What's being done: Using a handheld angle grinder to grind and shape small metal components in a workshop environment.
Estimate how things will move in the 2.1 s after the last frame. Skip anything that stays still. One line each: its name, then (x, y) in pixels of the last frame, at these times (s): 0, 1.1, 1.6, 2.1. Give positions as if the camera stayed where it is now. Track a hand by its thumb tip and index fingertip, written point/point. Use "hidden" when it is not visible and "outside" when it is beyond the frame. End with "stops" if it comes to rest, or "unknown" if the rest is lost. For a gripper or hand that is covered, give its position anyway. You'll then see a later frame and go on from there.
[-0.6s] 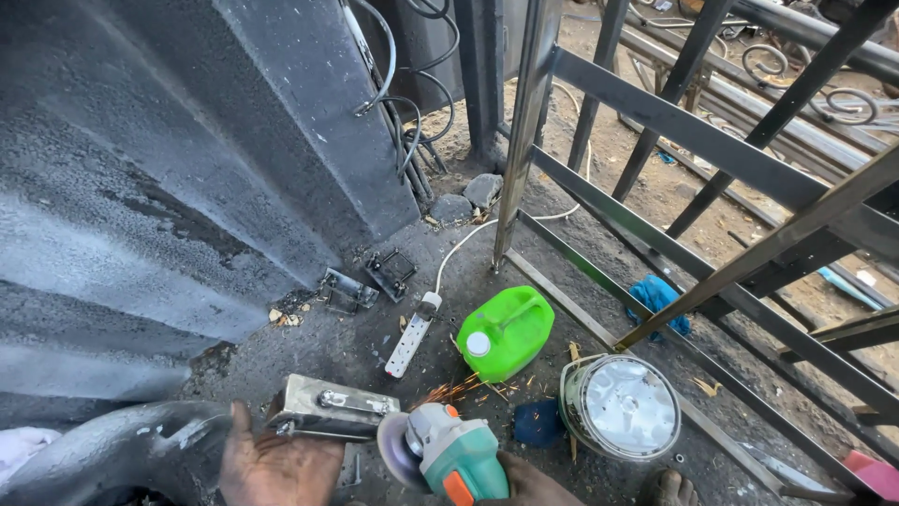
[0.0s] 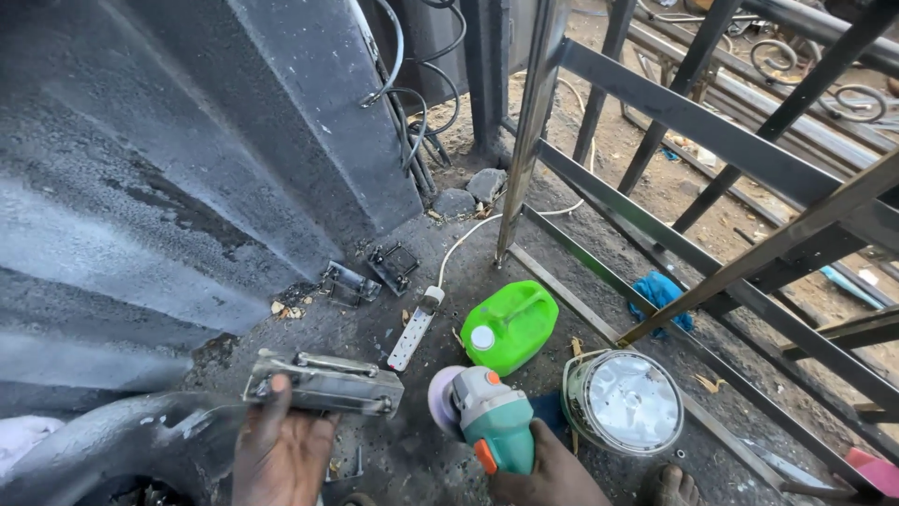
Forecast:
teal and grey angle grinder: (487, 416) (446, 462) (447, 465) (484, 403)
rectangular metal lock case: (323, 384) (325, 408) (332, 409) (342, 412)
left hand: (275, 382)/(282, 367) (279, 392)/(280, 388) (288, 398)/(287, 392) (279, 392)/(298, 392)
right hand: (483, 474)/(531, 422) outside/(490, 437) outside/(491, 439) (511, 476)/(522, 423)

